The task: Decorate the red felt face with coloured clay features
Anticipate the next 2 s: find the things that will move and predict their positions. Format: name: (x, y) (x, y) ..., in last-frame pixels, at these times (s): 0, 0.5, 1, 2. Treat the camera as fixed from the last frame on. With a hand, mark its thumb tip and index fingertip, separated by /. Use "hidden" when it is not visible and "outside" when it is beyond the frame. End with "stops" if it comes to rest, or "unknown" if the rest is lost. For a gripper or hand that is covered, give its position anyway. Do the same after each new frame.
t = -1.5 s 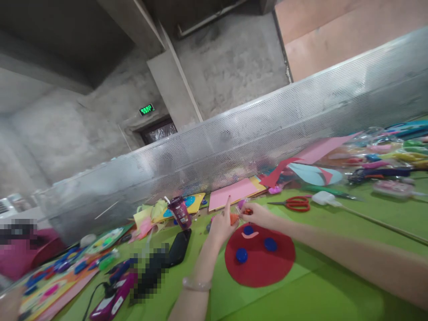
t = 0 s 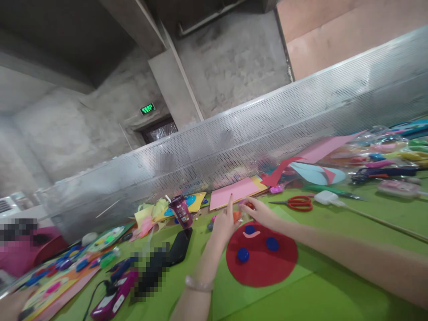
left hand: (238, 219)/(229, 195) (234, 215)/(220, 200) (230, 212)/(220, 197) (228, 197)/(246, 195)
right hand: (240, 204)/(241, 207) (241, 204)/(243, 208) (244, 200)/(242, 199) (233, 213)/(231, 198)

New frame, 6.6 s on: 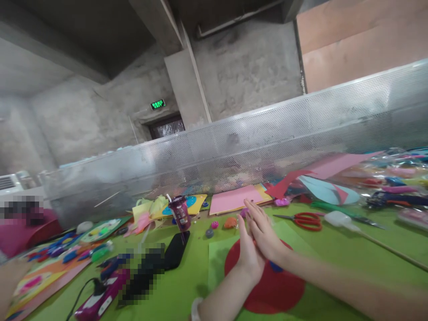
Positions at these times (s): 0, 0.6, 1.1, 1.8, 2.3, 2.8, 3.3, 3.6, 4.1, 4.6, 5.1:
small orange clay strip: hidden hidden hidden hidden hidden hidden (250, 235) (230, 227) (234, 217) (238, 214) (237, 215)
left hand: (241, 216)/(260, 208) (242, 215)/(260, 208) (237, 216)/(255, 208) (240, 214)/(254, 208) (236, 214)/(250, 207) (242, 215)/(261, 213) (235, 217)/(251, 220) (217, 212)/(234, 207) (220, 205)/(233, 206) (236, 210)/(228, 203) (230, 209)/(229, 206)
right hand: (249, 218)/(243, 201) (250, 213)/(244, 198) (246, 219)/(237, 203) (245, 217)/(236, 204) (242, 222)/(233, 215) (245, 215)/(241, 218) (245, 209)/(246, 216) (234, 231)/(230, 226) (240, 221)/(234, 219) (242, 216)/(240, 215) (240, 219)/(240, 216)

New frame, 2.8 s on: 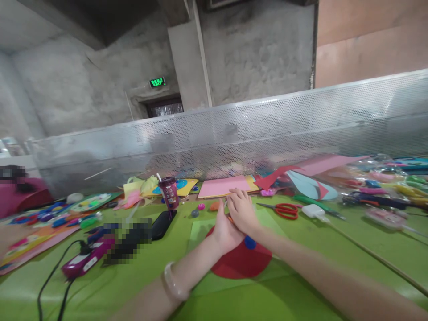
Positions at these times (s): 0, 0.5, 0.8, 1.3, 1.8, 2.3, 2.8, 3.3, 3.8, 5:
small orange clay strip: hidden (231, 217) (214, 208) (218, 200) (223, 197) (222, 198) (222, 197) (223, 198) (222, 197) (209, 247)
left hand: (226, 198)/(244, 198) (220, 200)/(234, 203) (203, 194)/(220, 191) (207, 188)/(219, 190) (221, 194)/(216, 187) (217, 192)/(217, 190) (216, 191)/(218, 190) (215, 192)/(217, 191) (215, 192)/(219, 193) (201, 211)/(204, 200)
right hand: (229, 198)/(225, 202) (230, 194)/(230, 200) (217, 212)/(214, 207) (224, 204)/(219, 201) (226, 199)/(225, 198) (224, 201)/(224, 199) (226, 199)/(225, 200) (228, 198)/(227, 201) (228, 197)/(227, 199) (215, 247)/(211, 250)

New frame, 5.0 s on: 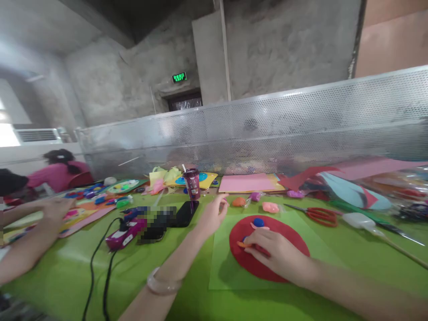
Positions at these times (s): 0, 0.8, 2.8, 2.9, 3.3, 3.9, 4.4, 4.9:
small orange clay strip: (241, 244) (250, 257) (249, 251) stops
left hand: (228, 206)/(230, 196) (233, 215)/(237, 207) (249, 252)/(249, 212) (250, 254)/(250, 212) (250, 247)/(247, 208) (244, 239)/(241, 206) unknown

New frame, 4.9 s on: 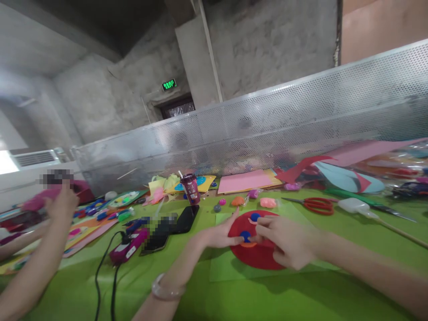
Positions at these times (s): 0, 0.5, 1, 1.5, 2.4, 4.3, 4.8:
left hand: (245, 242)/(238, 208) (244, 243)/(239, 207) (237, 215)/(235, 204) (235, 211)/(234, 204) (235, 211)/(234, 205) (248, 206)/(239, 194) (249, 197)/(241, 181)
right hand: (278, 253)/(263, 249) (278, 251)/(266, 248) (267, 249)/(254, 245) (251, 253)/(240, 245) (264, 257)/(246, 249) unknown

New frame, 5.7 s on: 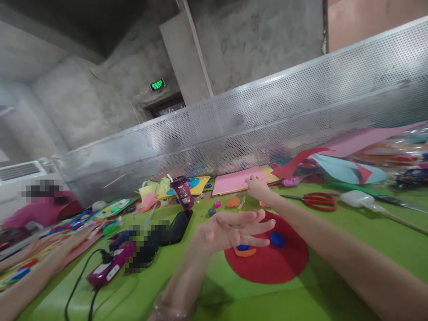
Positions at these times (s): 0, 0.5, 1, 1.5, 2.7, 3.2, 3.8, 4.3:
left hand: (213, 236)/(254, 213) (234, 226)/(250, 199) (238, 264)/(272, 218) (234, 274)/(271, 229) (235, 280)/(283, 233) (238, 280)/(281, 237) (232, 202)/(245, 196) (243, 197)/(244, 216)
right hand: (245, 187)/(245, 182) (242, 180)/(225, 175) (262, 229)/(244, 231) (263, 235)/(245, 238) (266, 230)/(247, 240) (267, 229)/(247, 237) (264, 202)/(250, 187) (265, 211)/(257, 183)

